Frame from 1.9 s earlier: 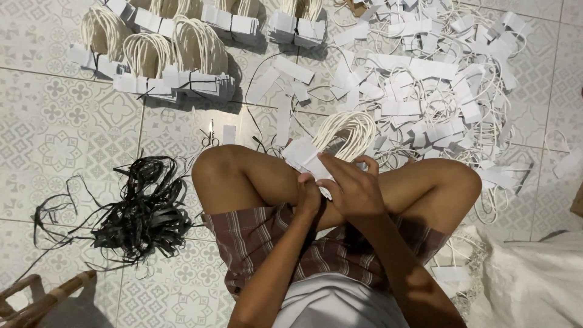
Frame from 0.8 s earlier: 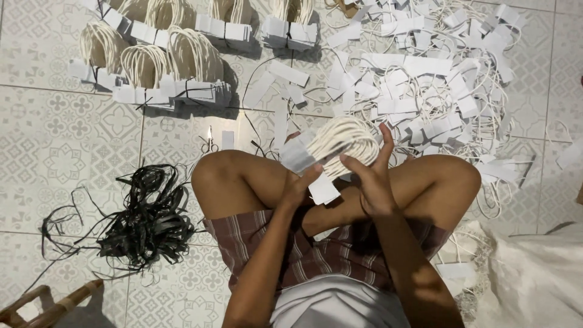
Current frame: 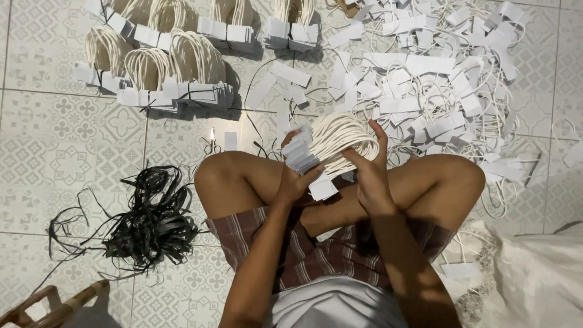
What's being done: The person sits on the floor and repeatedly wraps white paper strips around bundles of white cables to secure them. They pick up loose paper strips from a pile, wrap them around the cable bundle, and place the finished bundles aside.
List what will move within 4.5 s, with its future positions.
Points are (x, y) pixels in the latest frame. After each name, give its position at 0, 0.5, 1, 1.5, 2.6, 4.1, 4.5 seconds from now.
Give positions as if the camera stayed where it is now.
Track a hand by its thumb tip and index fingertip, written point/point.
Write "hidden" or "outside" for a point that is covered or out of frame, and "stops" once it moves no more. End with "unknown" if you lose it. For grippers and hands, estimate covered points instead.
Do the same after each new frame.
bundle of white cord loops with paper tabs: (331, 150) (324, 152) (333, 153) (329, 149) (310, 132) (333, 144) (332, 148)
left hand: (325, 166)/(303, 134) (323, 158)/(295, 134) (328, 159)/(296, 129) (332, 162)/(299, 131) (301, 144)/(293, 138) (329, 151)/(308, 109) (334, 158)/(317, 115)
right hand: (341, 150)/(371, 120) (333, 143)/(370, 117) (297, 146)/(295, 129) (302, 154)/(307, 116) (388, 176)/(390, 126) (338, 147)/(345, 108) (333, 154)/(343, 110)

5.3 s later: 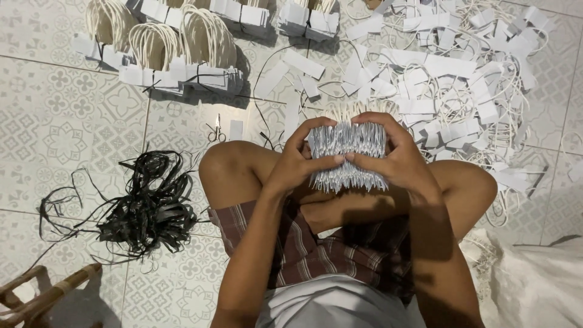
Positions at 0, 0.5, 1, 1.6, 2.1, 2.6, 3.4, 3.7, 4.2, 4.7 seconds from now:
bundle of white cord loops with paper tabs: (349, 148) (348, 140) (352, 133) (349, 130) (339, 135) (334, 126) (331, 132) (341, 132) (371, 128) (356, 131)
left hand: (345, 163)/(335, 121) (342, 155)/(319, 97) (353, 166)/(315, 110) (352, 170)/(313, 117) (344, 168)/(304, 115) (335, 159)/(296, 113) (255, 151)/(288, 107) (260, 149)/(292, 105) (305, 130)/(324, 113) (333, 163)/(337, 164)
right hand: (351, 160)/(354, 121) (345, 148)/(370, 103) (332, 150)/(357, 101) (322, 147)/(355, 111) (343, 133)/(352, 90) (343, 136)/(345, 140) (327, 161)/(325, 142) (340, 168)/(333, 147) (356, 168)/(355, 142) (329, 181)/(333, 167)

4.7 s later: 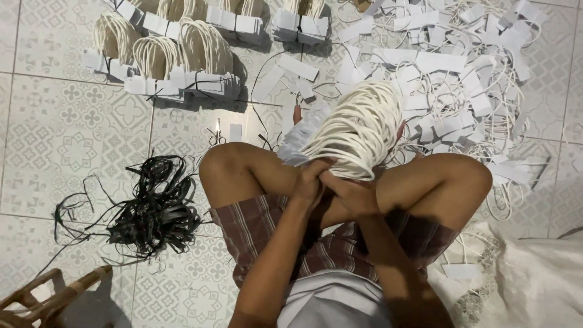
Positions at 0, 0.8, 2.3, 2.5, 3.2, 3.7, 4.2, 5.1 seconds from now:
bundle of white cord loops with paper tabs: (348, 130) (350, 157) (331, 127) (335, 129) (338, 125) (294, 108) (327, 125) (320, 140)
left hand: (328, 162)/(331, 163) (318, 169)/(328, 169) (334, 132)/(300, 115) (338, 128)/(317, 116) (338, 149)/(326, 116) (287, 119)/(271, 109) (318, 126)/(313, 127) (305, 144)/(311, 150)
right hand: (324, 180)/(329, 167) (379, 148)/(377, 125) (340, 151)/(369, 139) (324, 158)/(353, 138) (322, 160)/(338, 144) (356, 144)/(355, 122) (452, 110)/(450, 103) (434, 107)/(436, 106)

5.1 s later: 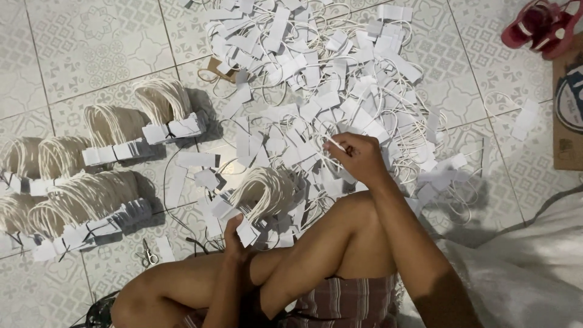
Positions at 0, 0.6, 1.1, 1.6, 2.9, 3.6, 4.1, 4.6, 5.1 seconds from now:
bundle of white cord loops with paper tabs: (255, 200) (241, 195) (231, 194) (237, 191) (229, 188) (205, 198) (217, 197) (234, 194) (243, 205)
single white cord loop with paper strip: (328, 149) (311, 157) (319, 151) (323, 159) (323, 172) (315, 176) (302, 185) (265, 243) (262, 243)
left hand: (238, 215)/(252, 212) (227, 213)/(242, 206) (218, 214)/(230, 201) (225, 207)/(234, 194) (214, 208)/(227, 194) (192, 222)/(207, 205) (211, 219)/(206, 201) (223, 218)/(205, 200) (234, 223)/(215, 198)
right hand: (331, 146)/(332, 144) (329, 137)/(321, 138) (347, 136)/(339, 143) (326, 152)/(324, 145) (329, 173)/(330, 160) (319, 165)/(317, 160) (307, 186)/(314, 183) (260, 228)/(260, 228) (241, 220)/(246, 218)

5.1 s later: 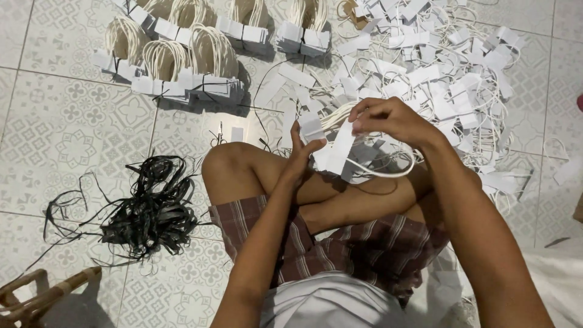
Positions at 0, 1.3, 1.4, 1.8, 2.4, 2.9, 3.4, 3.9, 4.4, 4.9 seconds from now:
bundle of white cord loops with paper tabs: (330, 133) (340, 133) (339, 133) (330, 126) (329, 124) (328, 142) (331, 144) (319, 126) (324, 123) (334, 125)
left hand: (324, 140)/(299, 122) (324, 139)/(304, 122) (324, 138)/(305, 122) (290, 131)/(306, 134) (302, 123)/(319, 130) (280, 140)/(302, 134) (291, 147)/(314, 141) (298, 114)/(306, 123) (307, 124)/(316, 128) (334, 140)/(302, 119)
right hand: (355, 127)/(354, 131) (316, 153)/(317, 135) (315, 154)/(316, 134) (303, 155)/(306, 132) (298, 161)/(309, 147) (351, 150)/(354, 135) (350, 129)/(352, 124) (329, 166)/(340, 151) (311, 158)/(314, 146) (300, 154)/(329, 117)

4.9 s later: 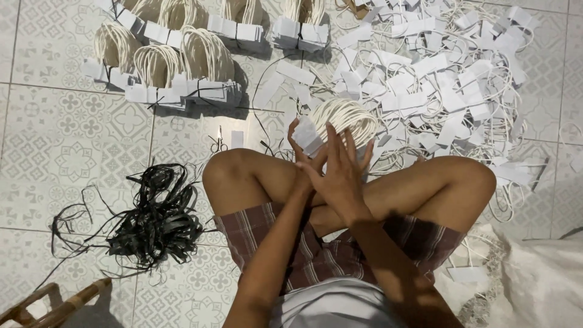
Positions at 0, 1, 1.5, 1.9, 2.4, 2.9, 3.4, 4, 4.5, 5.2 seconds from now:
bundle of white cord loops with paper tabs: (333, 130) (328, 136) (325, 139) (330, 138) (331, 135) (344, 133) (355, 160) (356, 213) (343, 189) (340, 171)
left hand: (335, 145)/(300, 123) (319, 142)/(316, 133) (309, 149)/(319, 144) (322, 151)/(323, 140) (329, 148)/(284, 127) (344, 153)/(293, 131) (353, 178)/(300, 154) (339, 219)/(344, 198) (304, 188)/(326, 190) (307, 170)/(323, 172)
right hand: (299, 163)/(328, 123) (314, 169)/(331, 146) (355, 164)/(361, 148) (325, 172)/(361, 142) (319, 179)/(360, 153) (317, 162)/(332, 131) (311, 204)/(339, 169) (399, 255)/(453, 192) (393, 228)/(411, 148) (376, 186)/(383, 133)

